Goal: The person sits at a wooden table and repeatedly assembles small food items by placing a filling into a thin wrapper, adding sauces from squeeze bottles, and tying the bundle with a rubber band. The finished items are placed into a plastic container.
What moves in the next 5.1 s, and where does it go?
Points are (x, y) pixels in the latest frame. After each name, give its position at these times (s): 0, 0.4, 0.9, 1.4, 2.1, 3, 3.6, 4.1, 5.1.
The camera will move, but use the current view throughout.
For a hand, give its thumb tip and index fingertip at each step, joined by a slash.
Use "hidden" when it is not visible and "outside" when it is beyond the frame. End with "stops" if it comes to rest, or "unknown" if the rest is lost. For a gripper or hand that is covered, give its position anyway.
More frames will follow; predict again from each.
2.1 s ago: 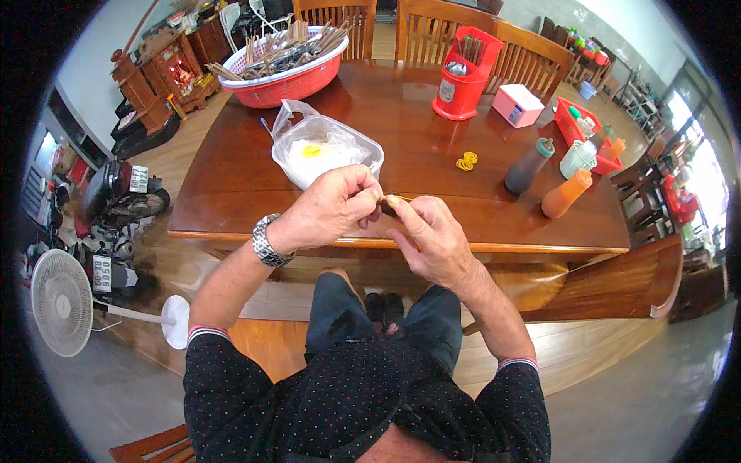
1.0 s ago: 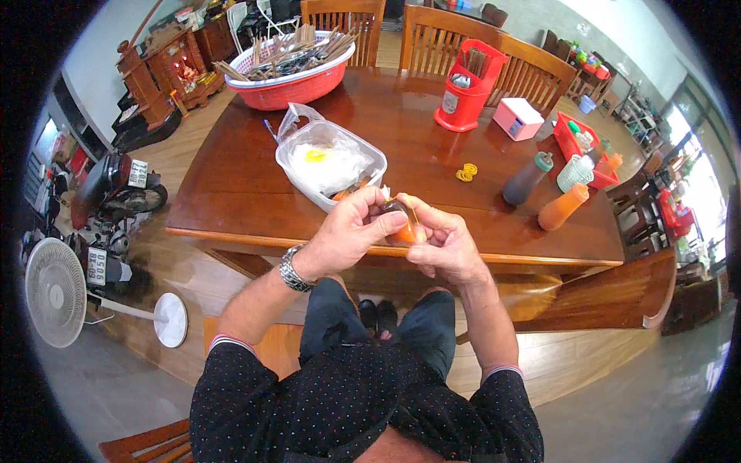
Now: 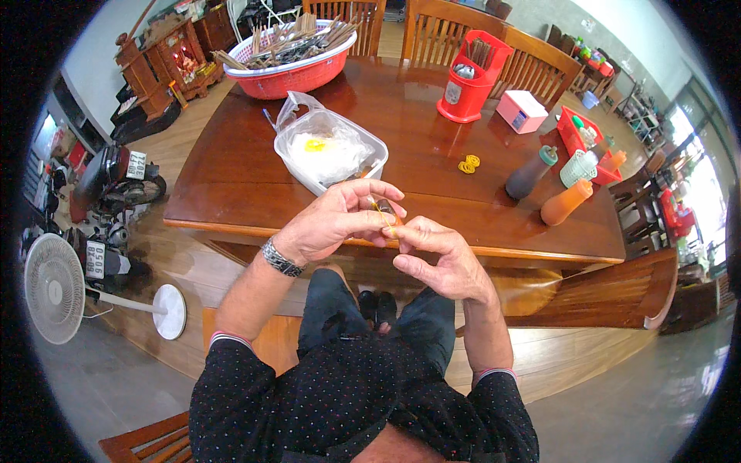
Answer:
small tied sauce pouch: (384, 213) (385, 219) (392, 216) (369, 198) (368, 160) hidden hidden hidden hidden
large clear plastic bag of wrappers: (322, 146) (322, 146) (322, 146) (322, 146) (322, 146) (315, 145) (326, 143) (318, 136) (327, 132)
left hand: (386, 218)/(400, 198) (386, 233)/(400, 213) (380, 215)/(389, 196) (359, 194)/(367, 175) (368, 165)/(377, 145) (360, 196)/(364, 179) (336, 203)/(342, 187) (311, 170)/(310, 159) (316, 137)/(304, 110)
right hand: (398, 264)/(383, 232) (402, 268)/(388, 225) (408, 237)/(405, 227) (430, 215)/(430, 206) (460, 220)/(461, 216) (393, 151)/(388, 139) (332, 165)/(333, 157) (324, 137)/(333, 137) (341, 120)/(342, 116)

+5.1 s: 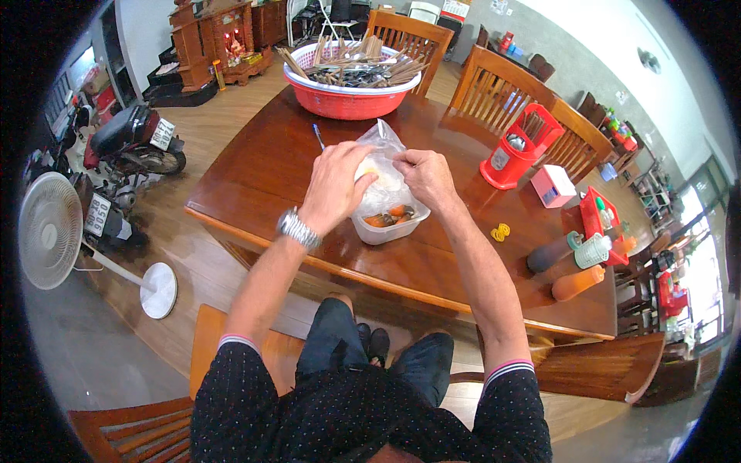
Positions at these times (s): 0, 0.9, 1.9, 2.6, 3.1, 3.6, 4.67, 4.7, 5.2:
small clear plastic pouch: hidden (457, 188) (489, 239) (484, 262) (447, 281) (441, 303) (463, 299) stops
left hand: (374, 177)/(369, 146) (409, 170)/(399, 162) (370, 175)/(378, 157) (441, 263)/(437, 255) (451, 276)/(450, 271) (453, 289)/(448, 282) (456, 303)/(456, 292) (455, 301)/(455, 291) (450, 297)/(449, 291)
right hand: (397, 164)/(397, 158) (486, 198)/(482, 193) (511, 254)/(508, 247) (503, 277)/(500, 270) (444, 304)/(441, 297) (451, 307)/(469, 279) (471, 305)/(476, 298) (471, 306)/(475, 298) (459, 311)/(468, 298)

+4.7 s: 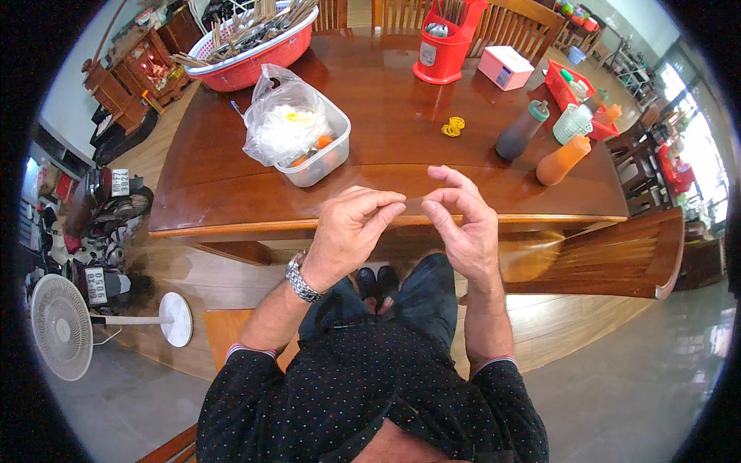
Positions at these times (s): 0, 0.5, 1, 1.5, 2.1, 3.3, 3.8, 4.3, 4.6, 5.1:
small clear plastic pouch: (412, 204) (410, 205) (402, 199) (386, 207) (406, 200) hidden (402, 185) (402, 180) (403, 184) (412, 193)
left hand: (400, 209)/(398, 198) (396, 207)/(394, 201) (395, 208)/(399, 194) (389, 212)/(386, 207) (397, 212)/(400, 199) (400, 196)/(403, 167) (403, 190)/(398, 164) (408, 191)/(390, 150) (382, 185)/(376, 151) (390, 189)/(391, 161)
right hand: (425, 210)/(428, 200) (416, 219)/(421, 202) (412, 214)/(411, 210) (411, 231)/(416, 206) (415, 219)/(417, 207) (394, 207)/(392, 187) (396, 197)/(394, 183) (402, 190)/(398, 178) (409, 197)/(407, 178) (404, 211)/(402, 193)

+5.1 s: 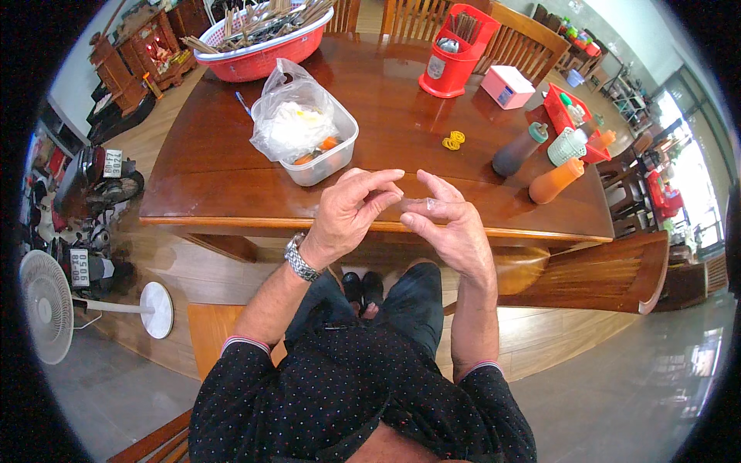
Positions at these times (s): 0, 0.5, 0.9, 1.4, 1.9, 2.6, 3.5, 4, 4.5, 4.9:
small clear plastic pouch: (415, 206) (412, 191) (408, 180) (384, 183) (367, 193) (375, 204) (392, 209) (394, 207) (394, 210) (385, 199)
orange sauce squeeze bottle: (556, 182) (556, 182) (556, 182) (556, 182) (559, 178) (464, 183) (420, 182) (387, 179) (335, 186) (462, 162)
left hand: (395, 201)/(399, 173) (399, 195)/(408, 172) (404, 190)/(400, 168) (406, 184)/(384, 169) (396, 199)/(373, 181) (397, 213)/(379, 195) (415, 221)/(396, 205) (419, 221)/(399, 201) (419, 220)/(400, 202) (412, 210)/(394, 195)
right hand: (405, 223)/(403, 205) (393, 204)/(392, 187) (393, 197)/(390, 186) (437, 198)/(444, 177) (540, 174)/(566, 175) (505, 189)/(487, 152) (482, 184)/(462, 153) (481, 180)/(463, 150) (476, 181)/(462, 153) (494, 182)/(511, 144)

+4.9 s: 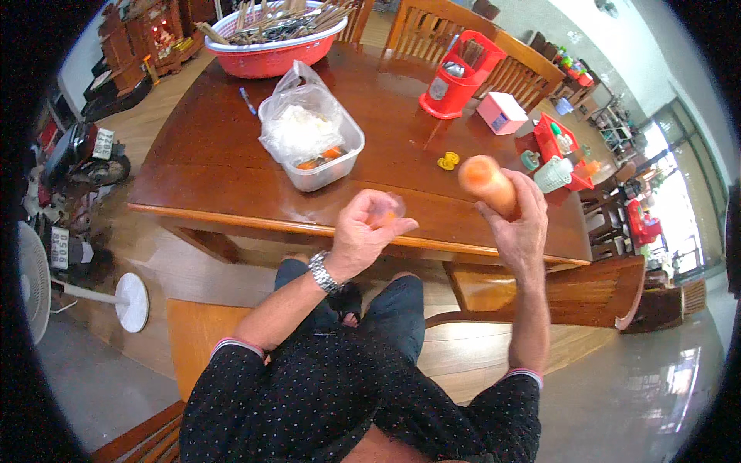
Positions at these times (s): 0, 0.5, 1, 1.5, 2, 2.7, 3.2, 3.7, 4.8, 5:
small clear plastic pouch: (386, 212) (368, 214) (362, 218) (367, 215) (375, 226) (381, 230) (383, 225) (380, 221) (378, 205) (382, 211)
orange sauce squeeze bottle: (492, 188) (547, 208) stops
dark sauce squeeze bottle with green cap: (528, 162) (528, 162) (520, 174) (482, 176) (420, 213) (390, 219) (418, 202) (441, 198) (514, 182) (514, 182)
left hand: (410, 224)/(394, 208) (397, 214)/(378, 202) (392, 217)/(372, 204) (391, 221)/(373, 208) (397, 233)/(382, 212) (406, 237)/(395, 216) (412, 234)/(395, 215) (406, 229)/(391, 209) (405, 211)/(389, 197) (404, 217)/(388, 200)
right hand: (487, 203)/(507, 170) (528, 200)/(543, 204) (492, 174)/(524, 176) (483, 188)/(507, 157) (491, 203)/(474, 176) (481, 206)/(457, 177) (481, 198)/(466, 171) (479, 204)/(465, 171) (423, 229)/(434, 203) (394, 237)/(402, 200)

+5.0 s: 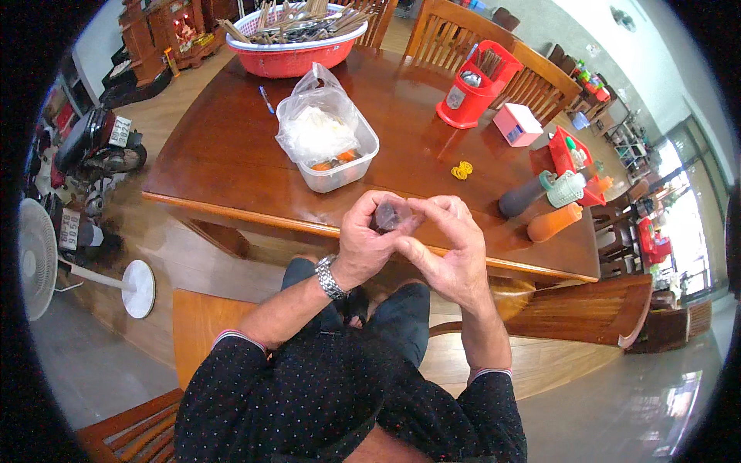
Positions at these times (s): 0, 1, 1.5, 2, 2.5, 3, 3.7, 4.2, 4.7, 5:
small clear plastic pouch: (393, 216) (411, 217) (378, 217) (323, 196) (303, 168) (314, 150) (354, 149) (413, 202) (404, 147) (458, 170)
yellow rubber band: hidden hidden hidden hidden (464, 171) (467, 175) (452, 170) (440, 172) (444, 166) (443, 198)
left hand: (413, 223)/(399, 206) (407, 209)/(409, 181) (388, 217)/(385, 208) (334, 184)/(324, 183) (309, 154)/(289, 155) (313, 141)/(305, 137) (362, 139)/(364, 131) (437, 187)/(424, 171) (427, 127)/(412, 123) (478, 155)/(463, 150)
right hand: (403, 243)/(412, 206) (423, 212)/(422, 206) (387, 211)/(390, 211) (466, 162)/(468, 162) (472, 168)/(471, 169) (473, 177)/(474, 177) (463, 168)/(459, 166) (453, 172)/(454, 167) (475, 203)/(465, 230) (397, 255)/(395, 246)

